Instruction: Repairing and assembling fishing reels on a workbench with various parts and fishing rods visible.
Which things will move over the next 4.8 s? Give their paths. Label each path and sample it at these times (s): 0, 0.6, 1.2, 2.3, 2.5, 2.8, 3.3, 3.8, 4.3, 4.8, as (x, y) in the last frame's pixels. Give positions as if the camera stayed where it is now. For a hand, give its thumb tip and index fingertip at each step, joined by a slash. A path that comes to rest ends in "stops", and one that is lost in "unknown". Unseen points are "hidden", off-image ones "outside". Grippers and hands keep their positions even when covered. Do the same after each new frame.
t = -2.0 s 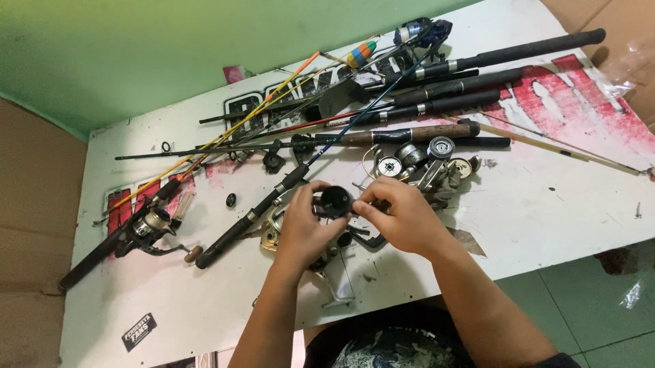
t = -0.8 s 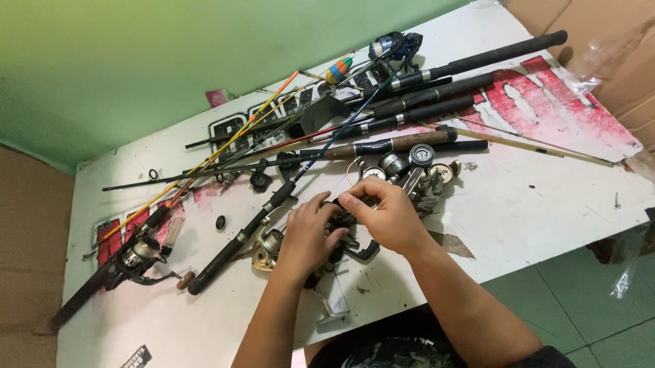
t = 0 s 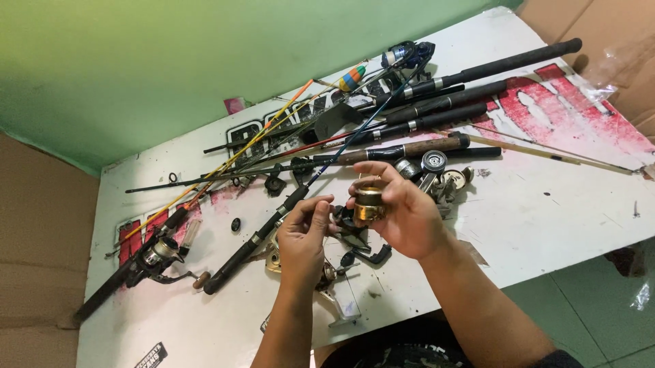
gold reel spool: (368, 201) (356, 206) (378, 171) (341, 181) stops
silver-grey reel spool: (434, 162) (434, 162) (434, 162) hidden hidden hidden (379, 154) (345, 220) (309, 221) (308, 221)
left hand: (324, 203)/(331, 200) (326, 206)/(331, 197) (343, 209)/(339, 208) (358, 212)/(353, 210) (351, 199)/(346, 197) (342, 202)/(339, 201) (330, 199)/(322, 195) (320, 218)/(325, 203) (291, 233)/(310, 209) (298, 231)/(306, 218)
right hand: (381, 191)/(356, 164) (357, 211)/(353, 181) (370, 187)/(382, 176) (388, 160)/(388, 152) (419, 168)/(425, 159) (418, 172)/(422, 159) (380, 163)/(377, 138) (356, 240)/(350, 200) (346, 223)/(327, 179) (334, 235)/(330, 238)

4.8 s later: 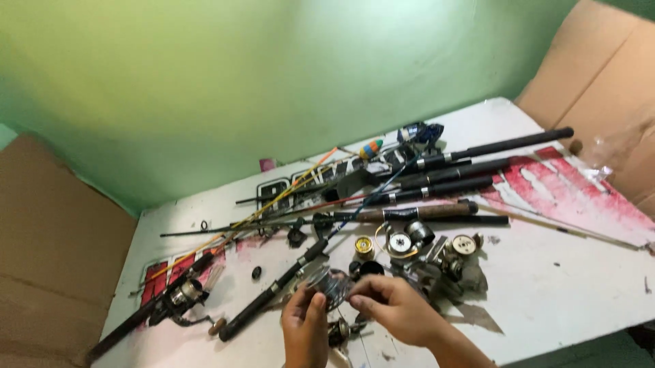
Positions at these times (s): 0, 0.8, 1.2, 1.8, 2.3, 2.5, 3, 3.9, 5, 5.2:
silver-grey reel spool: (330, 287) (345, 289) (343, 290) (342, 285) (340, 284) (340, 287) (336, 279) (324, 269) (331, 288) (326, 283)
left hand: (320, 297)/(327, 284) (345, 294)/(348, 275) (354, 292)/(346, 280) (335, 291)/(335, 289) (344, 299)/(343, 300) (347, 295)/(347, 286) (326, 276)/(329, 269) (317, 265)/(316, 259) (334, 288)/(333, 276) (335, 283)/(329, 272)
right hand: (356, 304)/(351, 306) (361, 298)/(358, 300) (357, 302)/(358, 300) (360, 305)/(360, 307) (355, 281)/(355, 281) (347, 288)/(352, 289) (348, 305)/(349, 305) (339, 295)/(340, 295) (347, 271)/(345, 270) (345, 274)/(345, 274)

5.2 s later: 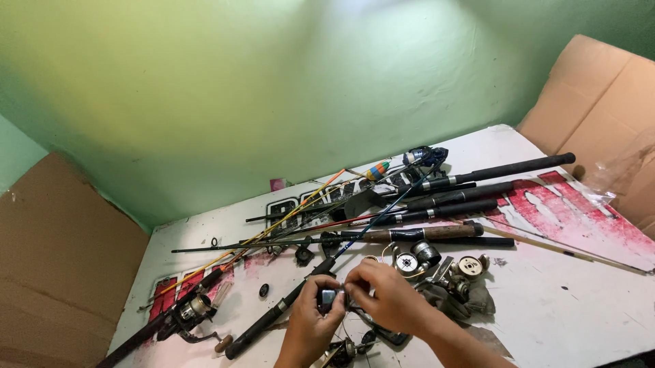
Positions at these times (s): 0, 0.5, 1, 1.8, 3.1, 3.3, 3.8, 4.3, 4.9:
silver-grey reel spool: (332, 298) (326, 284) (329, 292) (338, 298) (330, 281) (330, 283) (339, 296) (347, 314) (343, 305)
left hand: (340, 299)/(335, 288) (315, 283)/(319, 267) (336, 291)/(330, 280) (342, 302)/(338, 281) (320, 282)/(327, 269) (330, 298)/(323, 265) (346, 310)/(334, 285) (349, 335)/(339, 303) (343, 319)/(336, 291)
right hand: (351, 290)/(351, 290) (347, 307)/(345, 305) (344, 292)/(345, 293) (352, 282)/(353, 283) (345, 304)/(347, 304) (348, 301)/(348, 300) (352, 293)/(354, 291) (363, 301)/(362, 300) (363, 306)/(363, 305)

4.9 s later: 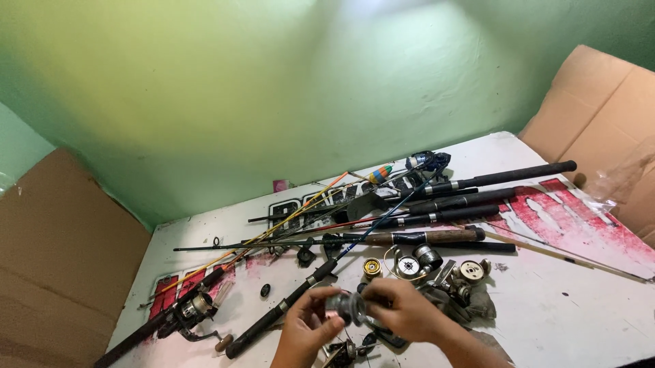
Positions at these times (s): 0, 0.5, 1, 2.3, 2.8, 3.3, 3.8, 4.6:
silver-grey reel spool: (345, 308) (329, 281) (343, 305) (331, 275) (328, 276) (317, 277) stops
left hand: (345, 322)/(339, 294) (328, 296)/(319, 276) (360, 318)/(348, 296) (341, 291)/(322, 271) (322, 293)/(319, 272) (312, 290)/(308, 272) stops
right hand: (365, 310)/(365, 309) (357, 318)/(359, 319) (356, 294)/(356, 294) (355, 296)/(353, 296) (359, 312)/(360, 311) (390, 335)/(377, 318) (381, 313)/(371, 298) (380, 314)/(369, 286)

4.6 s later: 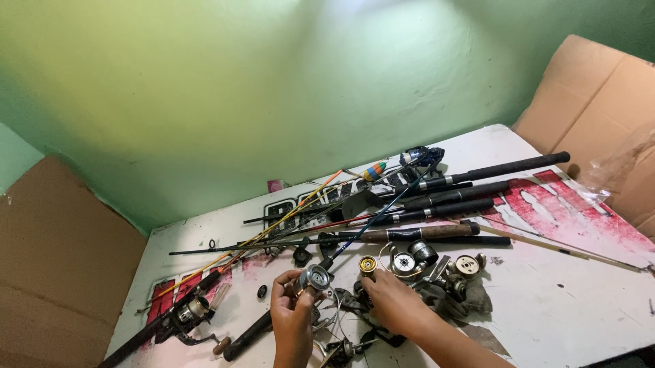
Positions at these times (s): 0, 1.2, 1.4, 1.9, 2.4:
silver-grey reel spool: (315, 279) (332, 274) (328, 268) (332, 291) (330, 277)
left hand: (310, 294)/(304, 273) (341, 288)/(324, 265) (330, 281)/(317, 260) (351, 301)/(337, 281) (325, 291)/(320, 272)
right hand: (377, 312)/(365, 284) (350, 287)/(350, 289) (352, 295)/(350, 296) (350, 289)/(351, 290) (356, 303)/(356, 300)

